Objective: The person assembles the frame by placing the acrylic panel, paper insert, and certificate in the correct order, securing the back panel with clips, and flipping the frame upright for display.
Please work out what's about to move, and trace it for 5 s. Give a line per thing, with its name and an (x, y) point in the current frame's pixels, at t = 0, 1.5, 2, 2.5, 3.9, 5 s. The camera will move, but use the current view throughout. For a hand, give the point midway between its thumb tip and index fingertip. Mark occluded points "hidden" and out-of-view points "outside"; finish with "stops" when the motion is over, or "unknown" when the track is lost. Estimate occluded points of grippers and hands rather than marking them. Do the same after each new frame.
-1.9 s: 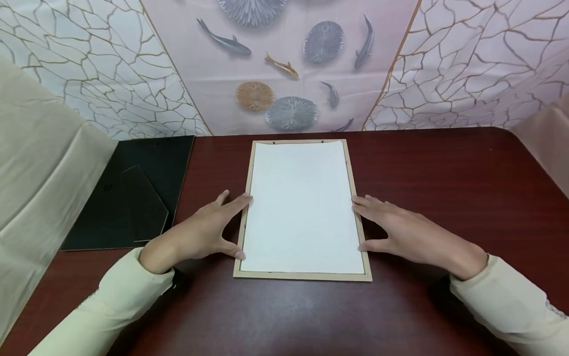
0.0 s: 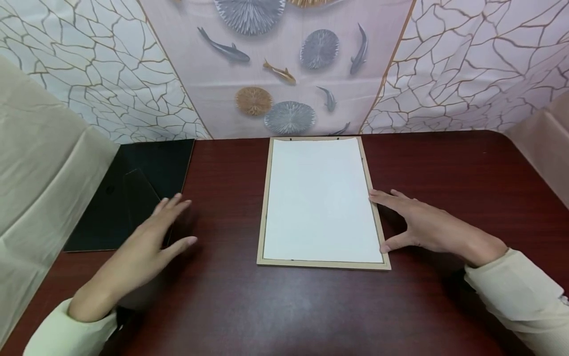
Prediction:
black back panel with stand: (137, 193) (137, 193) (141, 194) (143, 194) (184, 195) (290, 203)
left hand: (202, 219) (116, 223) (110, 221) (115, 219) (136, 220) (237, 218)

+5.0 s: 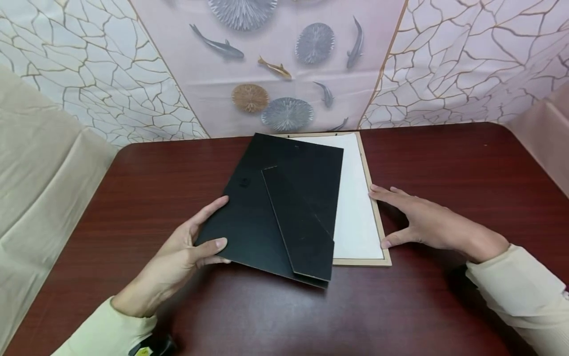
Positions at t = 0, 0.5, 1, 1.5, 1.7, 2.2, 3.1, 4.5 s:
black back panel with stand: (286, 201) (302, 196) (306, 195) (312, 197) (315, 196) stops
left hand: (234, 217) (260, 212) (276, 226) (282, 235) (286, 234) (292, 232) (288, 229) (271, 228)

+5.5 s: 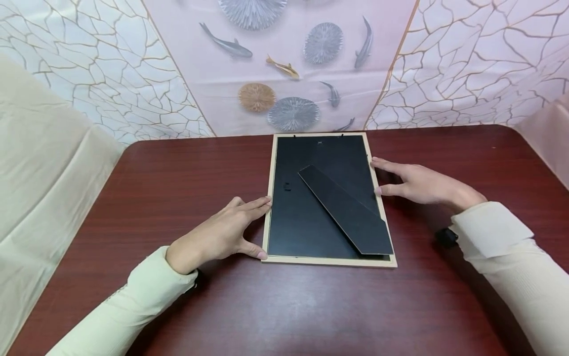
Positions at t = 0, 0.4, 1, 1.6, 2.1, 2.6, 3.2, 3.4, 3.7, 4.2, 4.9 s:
right hand: (376, 176) (372, 168) (372, 163) (372, 164) (372, 163) (370, 154) (351, 140) (349, 139) (348, 140) (350, 142) (352, 144)

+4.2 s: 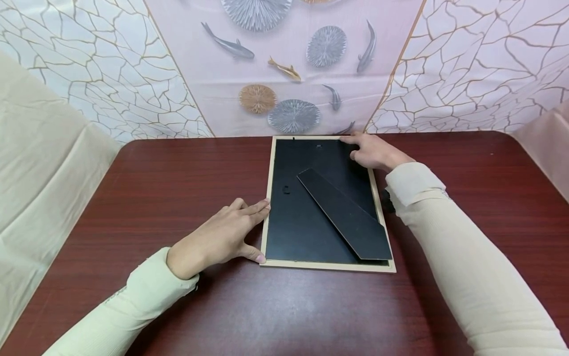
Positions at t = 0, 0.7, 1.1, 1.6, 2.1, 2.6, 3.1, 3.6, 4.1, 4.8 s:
right hand: (351, 145) (352, 147) (345, 143) (313, 142) (307, 144) (309, 145) (310, 146) (308, 146) (291, 158) (291, 162)

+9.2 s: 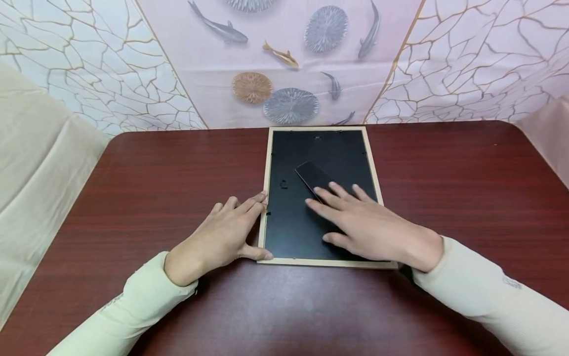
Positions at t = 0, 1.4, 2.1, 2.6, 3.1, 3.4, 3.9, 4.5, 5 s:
wooden picture frame: (321, 191) (321, 191) (321, 191) (321, 191) (322, 190) (323, 199) (320, 206) (321, 205) (317, 195)
black back panel with stand: (321, 191) (321, 191) (321, 191) (321, 191) (322, 190) (323, 199) (320, 206) (321, 205) (317, 195)
left hand: (276, 230) (288, 243) (287, 232) (281, 234) (278, 238) (269, 238) (257, 235) (261, 231) (249, 212)
right hand: (323, 215) (383, 220) (386, 222) (398, 253) (402, 209) (382, 157) (361, 161) (360, 161) (378, 157)

